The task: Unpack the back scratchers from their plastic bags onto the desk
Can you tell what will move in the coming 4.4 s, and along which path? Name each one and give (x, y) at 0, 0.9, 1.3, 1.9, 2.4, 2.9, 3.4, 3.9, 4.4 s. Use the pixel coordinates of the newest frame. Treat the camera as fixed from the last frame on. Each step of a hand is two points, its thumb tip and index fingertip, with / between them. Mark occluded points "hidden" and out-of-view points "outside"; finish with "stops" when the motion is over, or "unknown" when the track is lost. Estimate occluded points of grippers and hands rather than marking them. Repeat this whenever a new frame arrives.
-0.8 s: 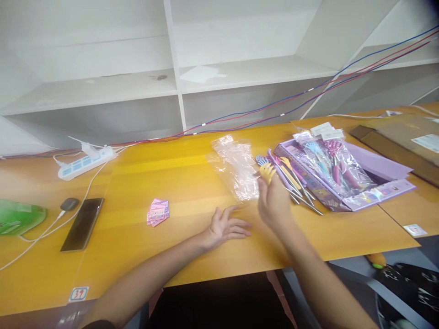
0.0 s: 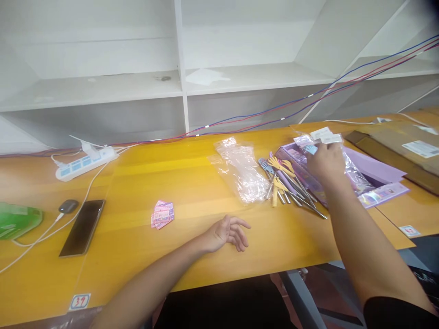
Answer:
blue back scratcher: hidden (347, 135) (200, 224) (196, 233) (193, 234) (192, 233) (190, 239) (189, 239) (188, 222)
clear plastic bag: hidden (356, 129) (201, 221) (196, 229) (197, 231) (194, 230) (189, 240) (190, 230) (186, 216)
small pink label card: hidden hidden (203, 184) (213, 196) (216, 202) (216, 201) (207, 194) (162, 213) (162, 213)
blue handle grip: hidden (294, 153) (199, 244) (185, 250) (181, 250) (179, 251) (178, 256) (185, 254) (191, 240)
left hand: (228, 211)/(248, 230) (218, 201)/(225, 208) (202, 195)/(208, 199) (213, 211)/(215, 202) (213, 214)/(218, 208) (212, 215)/(218, 207) (211, 213)/(214, 209) (201, 202)/(203, 205) (185, 196)/(186, 191)
right hand: (303, 153)/(314, 148) (322, 140)/(349, 140) (204, 210)/(210, 209) (216, 198)/(214, 197) (226, 197)/(228, 195) (221, 200)/(218, 198) (208, 186)/(210, 187) (195, 208)/(192, 209) (203, 261)/(200, 263)

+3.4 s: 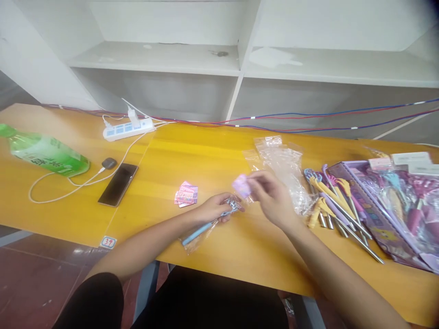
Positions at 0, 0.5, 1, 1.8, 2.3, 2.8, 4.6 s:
blue back scratcher: (211, 224) (211, 224) (213, 208) (220, 201) (267, 211) (371, 265) outside
clear plastic bag: (211, 225) (217, 217) (215, 203) (222, 196) (236, 184) hidden (273, 174)
small pink label card: (242, 186) (189, 190) stops
blue handle grip: (196, 235) (205, 236) (212, 225) (230, 215) (284, 231) (402, 297) (220, 235)
left hand: (239, 207)/(241, 203) (231, 193)/(231, 196) (215, 182)/(217, 177) (203, 178)/(205, 176) (210, 152)/(219, 152) unknown
right hand: (248, 178)/(247, 180) (227, 196)/(222, 196) (219, 248)/(215, 249) (240, 230)/(238, 224) (296, 251)/(298, 241) (427, 322)/(412, 315) outside/(416, 300)

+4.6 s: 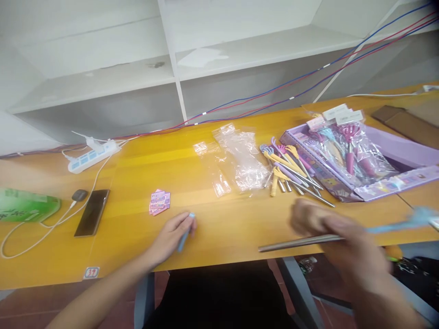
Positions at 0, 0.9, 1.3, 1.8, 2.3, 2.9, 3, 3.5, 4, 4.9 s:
blue back scratcher: (346, 236) (278, 171) stops
blue back scratcher: hidden hidden (327, 138) (370, 111) (283, 164) (182, 225) (177, 226) (179, 231) stops
clear plastic bag: hidden hidden (326, 136) (373, 105) (285, 159) (185, 221) (182, 223) (182, 227) stops
small pink label card: hidden hidden hidden (378, 81) (295, 132) (203, 189) (203, 189) (203, 190) (204, 191) (193, 180)
left hand: (192, 217)/(191, 232) (227, 211)/(230, 219) (230, 216)/(231, 221) (231, 217)/(232, 222) (224, 208)/(228, 208) (199, 204)/(203, 203) (197, 202)/(205, 204) (201, 213)/(209, 200) (200, 215)/(210, 202) (194, 219)/(210, 201)
right hand: (324, 213)/(324, 235) (300, 136)/(307, 136) (318, 141)/(334, 136) (355, 118)/(362, 110) unknown

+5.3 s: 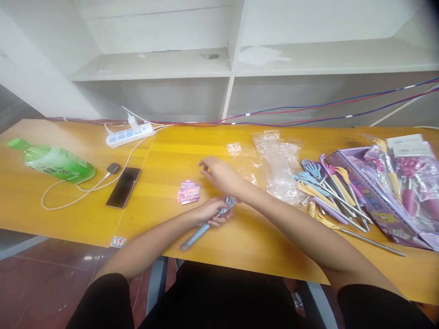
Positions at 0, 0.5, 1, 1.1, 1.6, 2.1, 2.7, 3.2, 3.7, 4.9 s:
blue back scratcher: (209, 224) (204, 205) (198, 199) (197, 196) (198, 195) (214, 194) (307, 215) (368, 242) (277, 199) hidden
clear plastic bag: (209, 224) (204, 198) (195, 193) (192, 190) (189, 187) (203, 186) (244, 151) (251, 159) (256, 164) (256, 164)
blue handle grip: (195, 237) (206, 222) (205, 216) (206, 212) (206, 210) (221, 210) (316, 236) (372, 269) (252, 217) (232, 205)
left hand: (230, 205)/(234, 209) (204, 177)/(213, 167) (191, 172)/(196, 162) (186, 171)/(189, 160) (183, 172)/(184, 161) (191, 163)/(200, 163) (216, 117)/(226, 115) (248, 132)/(242, 117) (269, 220)/(262, 228) (242, 211)/(236, 219)
right hand: (204, 173)/(201, 171) (201, 247)/(202, 235) (216, 239)/(211, 243) (220, 230)/(215, 232) (215, 227)/(217, 230) (227, 219)/(228, 222) (341, 264)/(332, 257) (380, 290)/(365, 287) (268, 230)/(262, 236) unknown

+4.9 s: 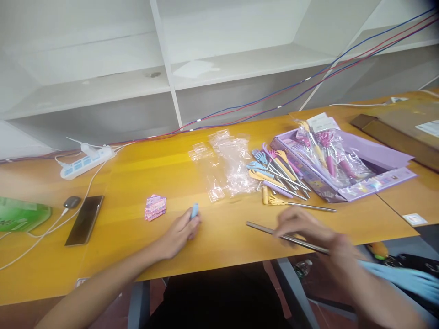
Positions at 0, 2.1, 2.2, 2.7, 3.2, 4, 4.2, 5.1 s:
blue handle grip: (194, 212) (281, 167) stops
pink back scratcher: (328, 153) (359, 132) (378, 123) (206, 198) (190, 224) (183, 237) (183, 235) (181, 238)
clear plastic bag: hidden (370, 119) (396, 110) (204, 190) (189, 220) (183, 235) stops
small pink label card: hidden (394, 82) outside (200, 172) (207, 185) (208, 198) (208, 201) (208, 205)
left hand: (197, 217)/(197, 225) (224, 219)/(234, 223) (224, 220)/(234, 224) (214, 203)/(218, 190) (199, 203)/(205, 200) (204, 218)/(206, 203) (203, 216)/(208, 206) (202, 220)/(209, 208)

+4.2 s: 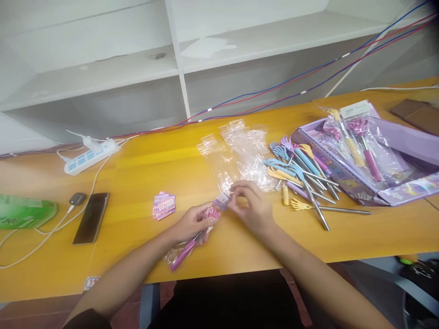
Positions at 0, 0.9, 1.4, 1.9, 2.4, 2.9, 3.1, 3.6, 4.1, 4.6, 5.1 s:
pink back scratcher: (195, 239) (194, 241) (194, 243) (196, 240) (185, 223) (198, 202) (194, 201) (196, 200) (191, 200) (193, 204) (206, 209)
clear plastic bag: (195, 237) (193, 240) (193, 242) (194, 239) (179, 214) (192, 199) (187, 194) (189, 196) (183, 197) (184, 204) (201, 210)
small pink label card: (222, 201) (223, 206) (203, 197) (161, 207) stops
left hand: (217, 218)/(220, 205) (217, 222)/(223, 208) (216, 221)/(222, 209) (214, 213)/(219, 209) (169, 192)/(177, 193) (199, 202)/(206, 197) (196, 199)/(202, 199) (199, 202)/(203, 199) (190, 196)/(193, 194) (192, 203)/(205, 202) (201, 208)/(212, 210)
right hand: (233, 196)/(232, 198) (232, 201)/(227, 202) (200, 190)/(201, 191) (202, 187)/(196, 187) (202, 255)/(203, 233) (212, 234)/(217, 229) (214, 233)/(217, 229) (218, 230)/(216, 233) (219, 229)/(219, 230) (229, 219)/(228, 217) (236, 224)/(238, 222)

